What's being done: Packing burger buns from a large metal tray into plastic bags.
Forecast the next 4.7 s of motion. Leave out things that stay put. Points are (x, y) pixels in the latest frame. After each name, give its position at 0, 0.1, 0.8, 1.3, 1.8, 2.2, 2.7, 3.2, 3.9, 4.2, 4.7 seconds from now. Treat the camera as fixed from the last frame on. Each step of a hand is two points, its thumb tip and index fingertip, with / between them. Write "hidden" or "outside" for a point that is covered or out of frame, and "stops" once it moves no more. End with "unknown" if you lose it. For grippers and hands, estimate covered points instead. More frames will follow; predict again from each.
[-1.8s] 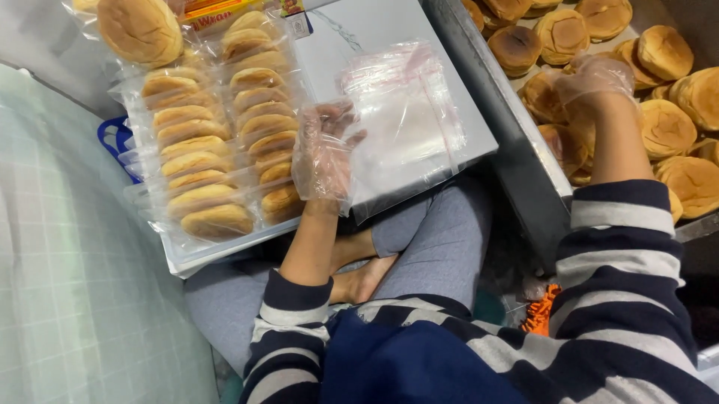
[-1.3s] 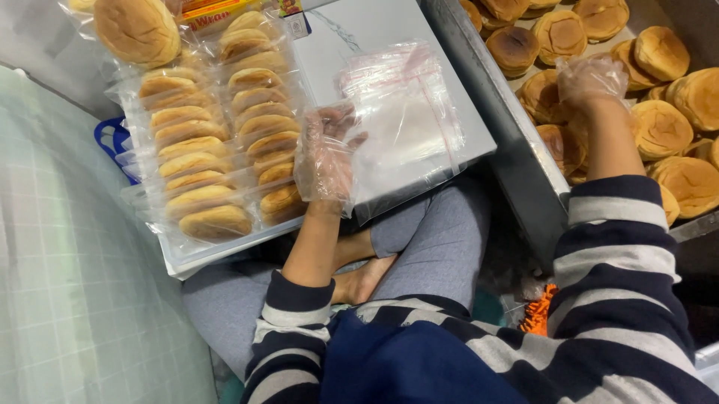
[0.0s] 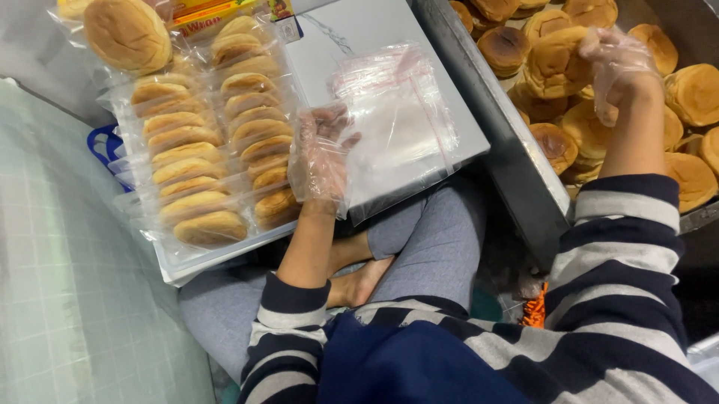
golden burger bun: (559, 63) (567, 50) (453, 102) (427, 118) (403, 139) (314, 105) (245, 110) (214, 92) (227, 103) stops
clear plastic bag: (321, 164) (322, 164) (360, 158) (407, 153) (403, 137) (324, 100) (247, 94) (218, 74) (226, 89) (228, 93) (230, 98)
left hand: (302, 115)/(325, 119) (304, 115)/(326, 119) (311, 110)/(335, 111) (366, 117)/(392, 114) (378, 117)/(395, 123) (282, 109)/(289, 100) (165, 89)/(166, 84) (131, 65)/(127, 58) (137, 99)/(118, 109) (135, 91)/(117, 62) (149, 101)/(145, 106)
right hand: (588, 55)/(589, 40) (572, 46)/(598, 51) (471, 78)/(464, 70) (452, 95)/(450, 94) (425, 79)/(426, 86) (386, 89)/(368, 95) (258, 45)/(262, 62) (262, 54)/(260, 48) (247, 79)/(238, 60) (252, 66)/(248, 64) (254, 76)/(254, 79)

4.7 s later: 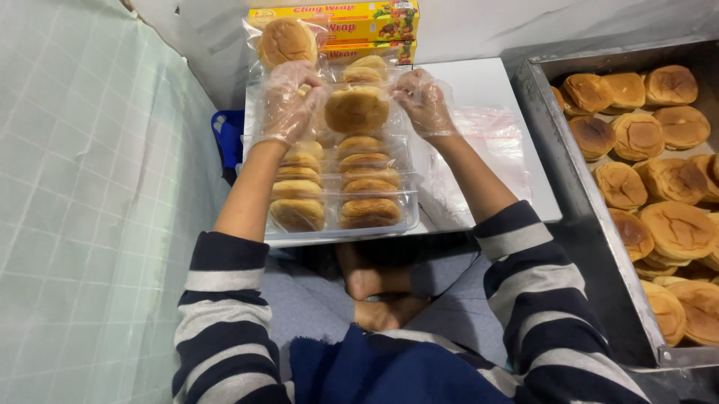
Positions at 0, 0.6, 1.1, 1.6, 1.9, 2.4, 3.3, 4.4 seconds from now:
golden burger bun: (357, 111) (387, 13) (368, 28) (355, 29) (365, 36) stops
clear plastic bag: (357, 105) (387, 14) (368, 28) (355, 30) (365, 37) stops
left hand: (321, 91)/(319, 94) (293, 137)/(290, 130) (286, 140)/(288, 127) (283, 138)/(290, 125) (285, 131)/(295, 117) (454, 170)/(467, 154) (486, 198)/(490, 175) (509, 200)/(509, 178)
right hand: (394, 93)/(393, 95) outside (405, 2)/(397, 5) (386, 10)/outside (447, 20)/(447, 16) (549, 118)/(546, 116) (535, 144)/(536, 135) (537, 140)/(540, 136)

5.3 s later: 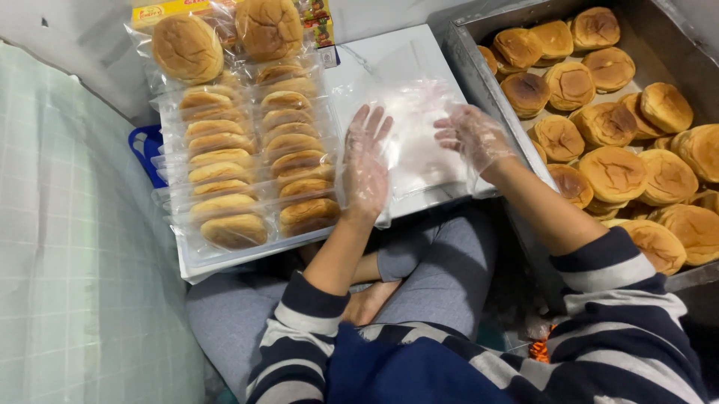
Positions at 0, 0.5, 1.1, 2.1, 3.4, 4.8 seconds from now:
clear plastic bag: (413, 140) (417, 141) (411, 143) (408, 153) (403, 158) (303, 158)
left hand: (352, 125)/(363, 104) (368, 140)/(384, 123) (350, 134)/(370, 120) (373, 118)/(386, 103) (357, 119)/(379, 110) (275, 109)/(286, 97)
right hand: (458, 114)/(455, 104) (457, 131)/(457, 120) (465, 116)/(458, 118) (470, 125)/(421, 131) (474, 121)/(427, 114) (649, 128)/(700, 111)

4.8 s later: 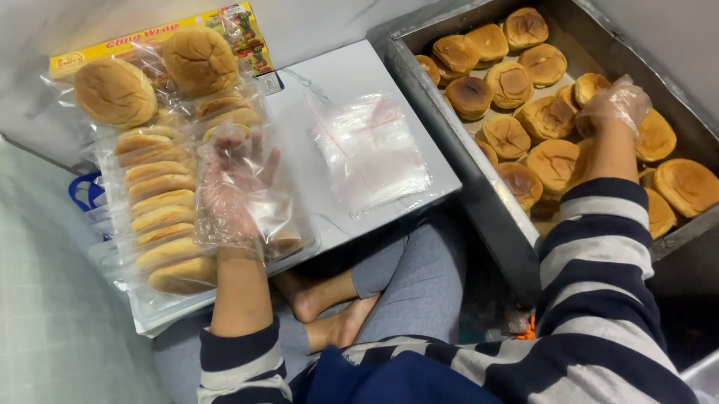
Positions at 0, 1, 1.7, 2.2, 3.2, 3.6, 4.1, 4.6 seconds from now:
golden burger bun: (594, 91) (597, 73) (530, 14) (364, 110) (344, 175) (334, 172) (329, 169) (258, 163)
clear plastic bag: (249, 196) (242, 189) (234, 201) (253, 208) (340, 181) (342, 172) (338, 169) (280, 149)
left hand: (212, 152)/(221, 139) (207, 150)/(214, 140) (198, 160)/(203, 150) (207, 160)/(220, 153) (304, 159)/(318, 148) (290, 155)/(320, 149) (287, 161)/(324, 152) (258, 145)/(260, 147)
right hand: (582, 114)/(623, 92) (592, 65)/(623, 77) (559, 8)/(540, 9) (390, 108)/(392, 80) (370, 145)/(363, 135) (366, 157)/(359, 129) (360, 154)/(361, 133) (361, 171)/(351, 150)

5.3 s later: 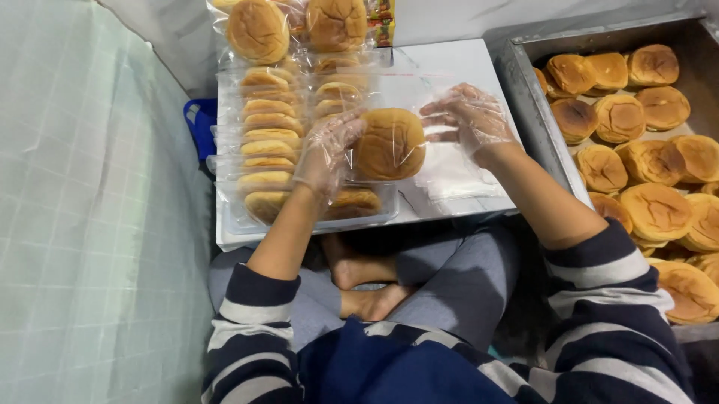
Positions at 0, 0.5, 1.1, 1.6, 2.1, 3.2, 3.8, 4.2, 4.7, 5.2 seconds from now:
golden burger bun: (388, 144) (364, 120) (347, 121) (337, 113) (339, 116) (344, 115) (349, 110) (342, 35) (337, 25) (338, 31)
clear plastic bag: (388, 129) (366, 108) (344, 110) (337, 103) (339, 108) (344, 109) (349, 105) (341, 33) (337, 22) (338, 28)
left hand: (372, 131)/(368, 110) (341, 80)/(347, 78) (291, 106)/(294, 109) (276, 107)/(271, 104) (273, 102)/(280, 104) (307, 98)/(304, 106) (312, 97)/(310, 98) (294, 24)/(291, 32) (287, 9)/(291, 21) (290, 10)/(289, 24)
right hand: (442, 99)/(443, 100) (420, 93)/(425, 92) (387, 95)/(397, 93) (377, 88)/(383, 89) (378, 85)/(377, 85) (382, 82)/(387, 84) (387, 75)/(383, 87) outside/(383, 4) outside outside/(368, 1)

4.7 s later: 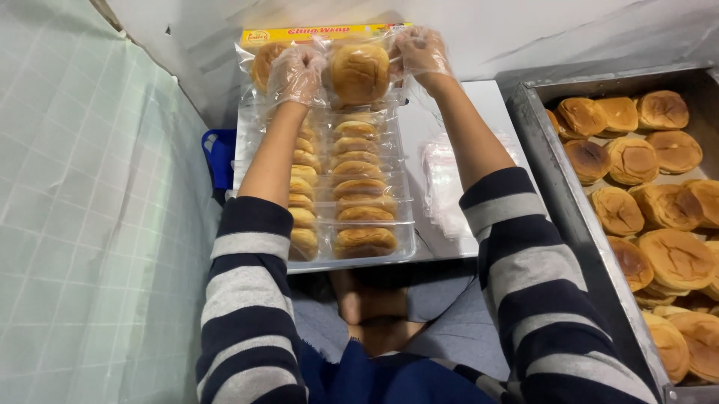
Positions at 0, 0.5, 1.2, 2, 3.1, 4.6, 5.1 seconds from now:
clear plastic bag: hidden hidden (478, 181) (478, 181) (478, 181) (500, 194) (499, 191)
left hand: (315, 61)/(318, 71) (317, 60)/(315, 72) (311, 78)/(310, 80) (497, 246)/(501, 233) (489, 228)/(488, 210) (514, 215)/(515, 219) (500, 203)/(508, 208)
right hand: (400, 36)/(397, 42) (396, 51)/(391, 54) (456, 45)/(446, 52) (561, 138)/(544, 136) (553, 147)/(544, 153) (607, 129)/(550, 148) (558, 178)/(552, 171)

